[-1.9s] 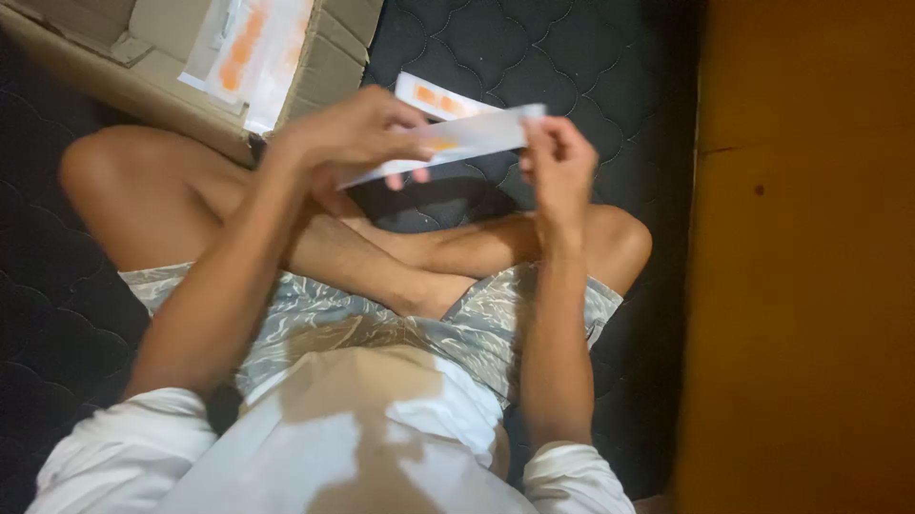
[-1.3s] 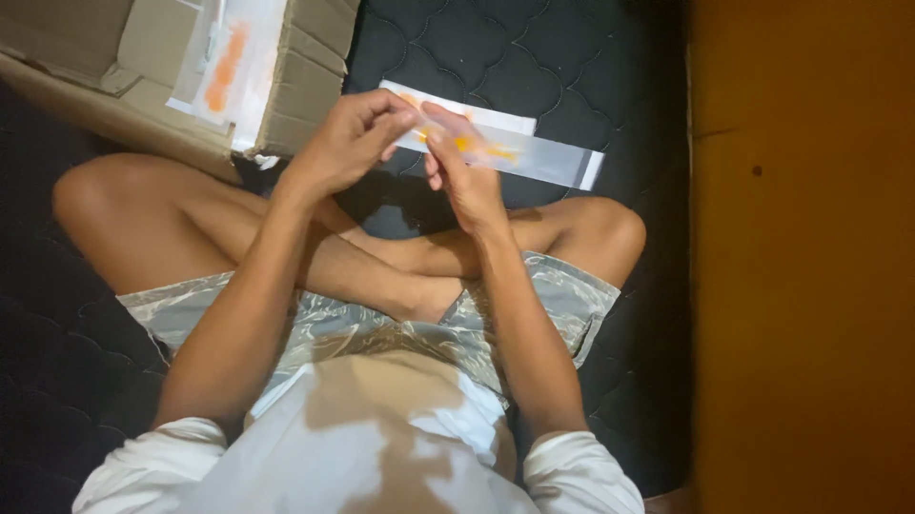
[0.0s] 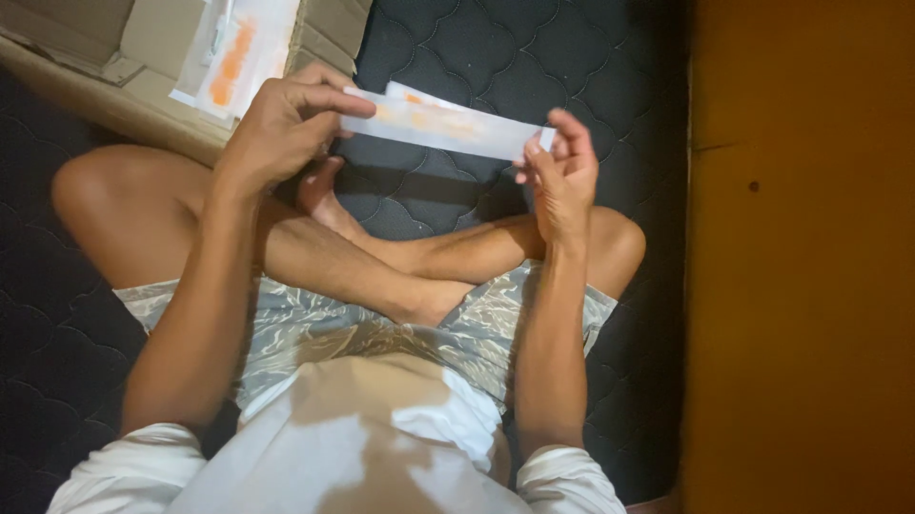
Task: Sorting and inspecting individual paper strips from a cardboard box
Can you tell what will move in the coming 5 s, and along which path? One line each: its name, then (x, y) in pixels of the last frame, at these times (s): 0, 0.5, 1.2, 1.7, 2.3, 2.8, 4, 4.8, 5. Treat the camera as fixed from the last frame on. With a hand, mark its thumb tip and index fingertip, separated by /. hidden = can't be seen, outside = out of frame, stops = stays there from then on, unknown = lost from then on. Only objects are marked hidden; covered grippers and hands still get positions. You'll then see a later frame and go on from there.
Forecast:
translucent strip with orange print: (443, 127) (464, 142) (470, 119) (483, 109) (454, 119) (446, 164) (449, 152) (453, 171) (461, 156)
left hand: (333, 114)/(372, 110) (492, 132)/(473, 155) (398, 88)/(396, 92) (394, 63)/(397, 74) (367, 84)/(366, 95) (462, 159)/(462, 121) (407, 158)/(413, 148) (473, 165)/(479, 156) (438, 160)/(434, 158)
right hand: (529, 145)/(553, 116) (507, 124)/(503, 120) (566, 124)/(560, 118) (554, 134)/(515, 94) (532, 120)/(518, 120) (479, 140)/(470, 140) (533, 138)/(530, 124) (467, 171)/(491, 118) (524, 150)/(550, 119)

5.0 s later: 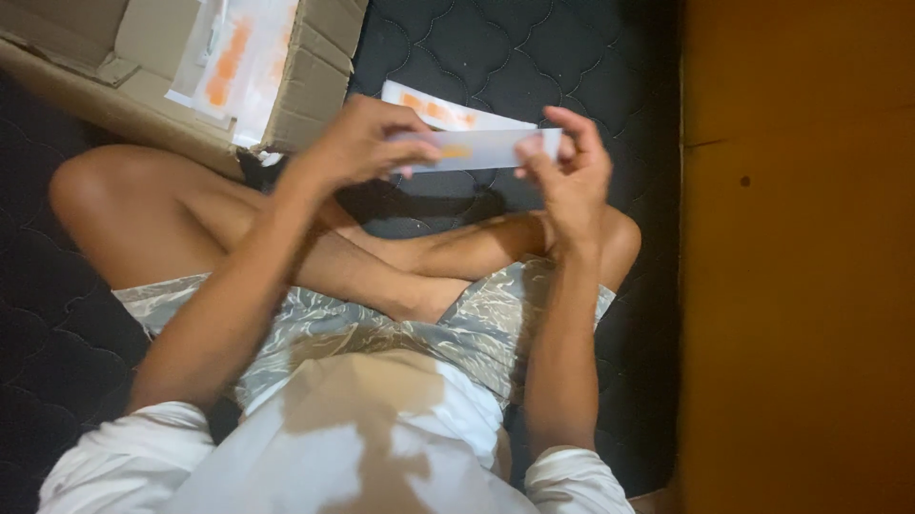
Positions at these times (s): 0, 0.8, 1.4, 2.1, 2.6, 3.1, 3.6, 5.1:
translucent strip with orange print: (460, 150) (474, 107) (475, 118) (469, 118) (453, 112) stops
translucent strip with orange print: hidden hidden hidden hidden hidden hidden (320, 58) (421, 176)
left hand: (437, 154)/(433, 153) (421, 82)/(440, 66) (422, 131)/(432, 82) (416, 120)/(423, 97) (426, 100)/(433, 60) (301, 94)/(280, 68) (333, 100)/(328, 111) (437, 178)/(445, 165)
right hand: (523, 144)/(548, 114) (545, 132)/(535, 127) (529, 140)/(519, 107) (506, 145)/(506, 99) (484, 148)/(505, 82) (309, 105)/(357, 27) (323, 116)/(367, 40) (491, 142)/(480, 135)

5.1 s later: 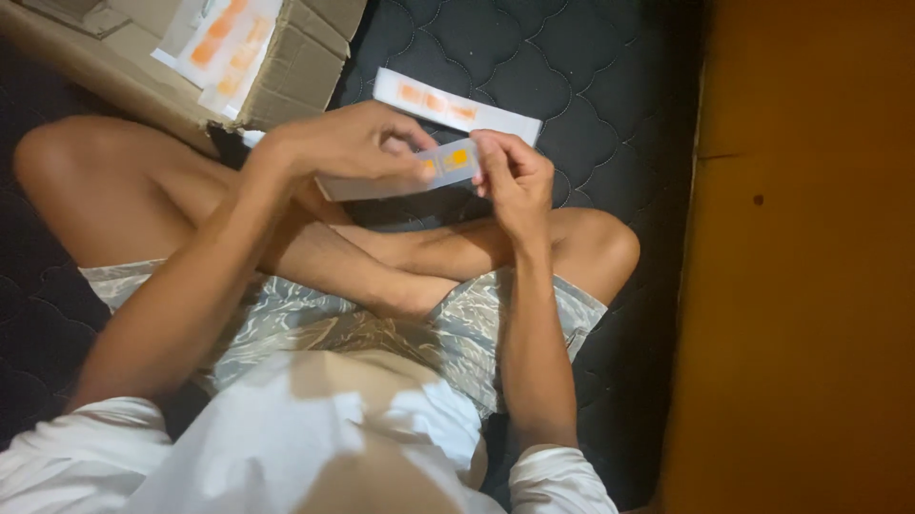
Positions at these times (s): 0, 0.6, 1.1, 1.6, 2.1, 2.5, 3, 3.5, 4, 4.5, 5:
translucent strip with orange print: (407, 173) (435, 135) (434, 116) (441, 146) (431, 101) (426, 119) (429, 109) (381, 109) (405, 114) (394, 99) (422, 102)
left hand: (423, 176)/(434, 162) (389, 137)/(386, 149) (363, 93)/(369, 105) (378, 125)/(383, 138) (381, 148)/(377, 109) (447, 113)/(463, 106) (341, 63)/(372, 62) (349, 71)/(381, 79) (309, 56)/(345, 63) (458, 121)/(473, 105) (374, 73)/(402, 67)
right hand: (486, 141)/(475, 133) (547, 118)/(532, 115) (532, 124)/(526, 117) (494, 126)/(475, 114) (538, 127)/(532, 108) (526, 133)/(521, 117) (533, 132)/(522, 116) (382, 105)/(402, 144) (487, 141)/(482, 136) (484, 147)/(478, 134) (518, 129)/(501, 119)

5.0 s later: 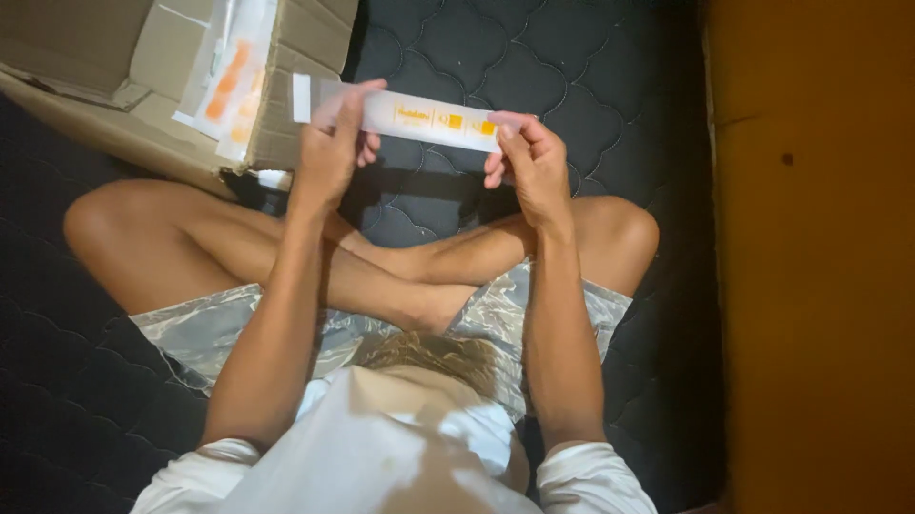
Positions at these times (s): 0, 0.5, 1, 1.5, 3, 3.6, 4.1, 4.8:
translucent strip with orange print: (406, 116) (399, 111) (398, 117) (370, 151) (464, 148) (414, 143) (389, 165) (427, 170)
left hand: (354, 96)/(384, 87) (333, 76)/(353, 46) (421, 146)/(416, 48) (391, 145)/(392, 140) (391, 132)/(400, 130) (324, 123)/(337, 119) (439, 175)/(434, 123) (425, 176)/(443, 179)
right hand: (502, 126)/(486, 119) (494, 128)/(482, 120) (447, 133)/(442, 107) (403, 143)/(387, 130) (419, 150)/(420, 149) (500, 130)/(485, 124) (472, 143)/(450, 133) (463, 150)/(466, 154)

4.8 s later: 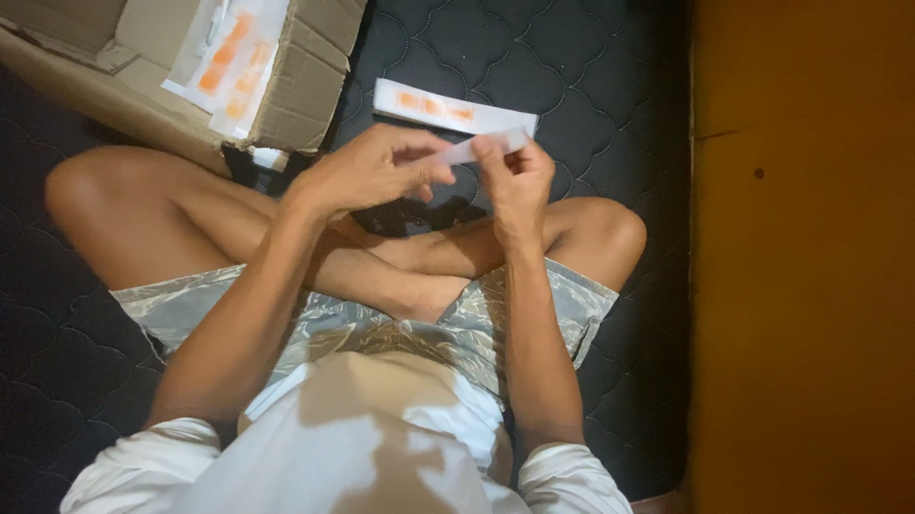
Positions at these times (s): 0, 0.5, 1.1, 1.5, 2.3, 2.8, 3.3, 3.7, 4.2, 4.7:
translucent strip with orange print: (446, 157) (465, 156) (471, 102) (465, 107) (461, 115) (457, 98) (463, 118) (455, 110) stops
left hand: (445, 162)/(459, 167) (393, 167)/(413, 164) (421, 86)/(421, 76) (407, 102)/(404, 84) (410, 124)/(420, 96) outside (414, 134)/(431, 93) (371, 5)/(373, 10) (307, 120)/(287, 98) (274, 67)/(249, 66)
right hand: (479, 140)/(480, 144) (532, 130)/(531, 151) (534, 110)/(535, 107) (523, 115)/(537, 96) (501, 144)/(501, 111) (365, 68)/(363, 11) (504, 155)/(499, 114) (421, 85)/(445, 21) (344, 94)/(380, 40) (327, 85)/(363, 29)

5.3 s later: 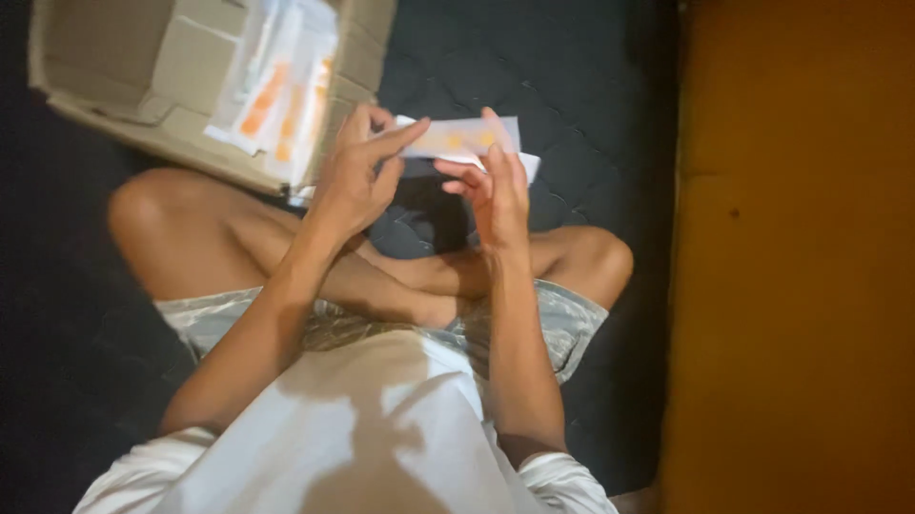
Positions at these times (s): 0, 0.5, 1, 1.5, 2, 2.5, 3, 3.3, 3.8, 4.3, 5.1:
translucent strip with orange print: (446, 138) (460, 182) (456, 217) (460, 224) (456, 190) (445, 169) (420, 176) (439, 147) (453, 170) (435, 207) (415, 170)
left hand: (393, 153)/(427, 118) (438, 195)/(456, 181) (431, 239)/(439, 222) (482, 208)/(481, 218) (414, 197)/(411, 194) (387, 154)/(386, 165) (360, 168)/(363, 166) (360, 172)/(345, 140) (397, 137)/(419, 133) (439, 117)/(446, 137) (417, 76)/(425, 76)
right hand: (493, 147)/(487, 114) (514, 201)/(536, 146) (533, 206)/(534, 200) (504, 209)/(504, 204) (536, 164)/(529, 155) (544, 164)/(536, 148) (481, 160)/(460, 141) (508, 169)/(505, 143) (516, 193)/(513, 174) (472, 175)/(444, 174) (439, 249)/(424, 261)

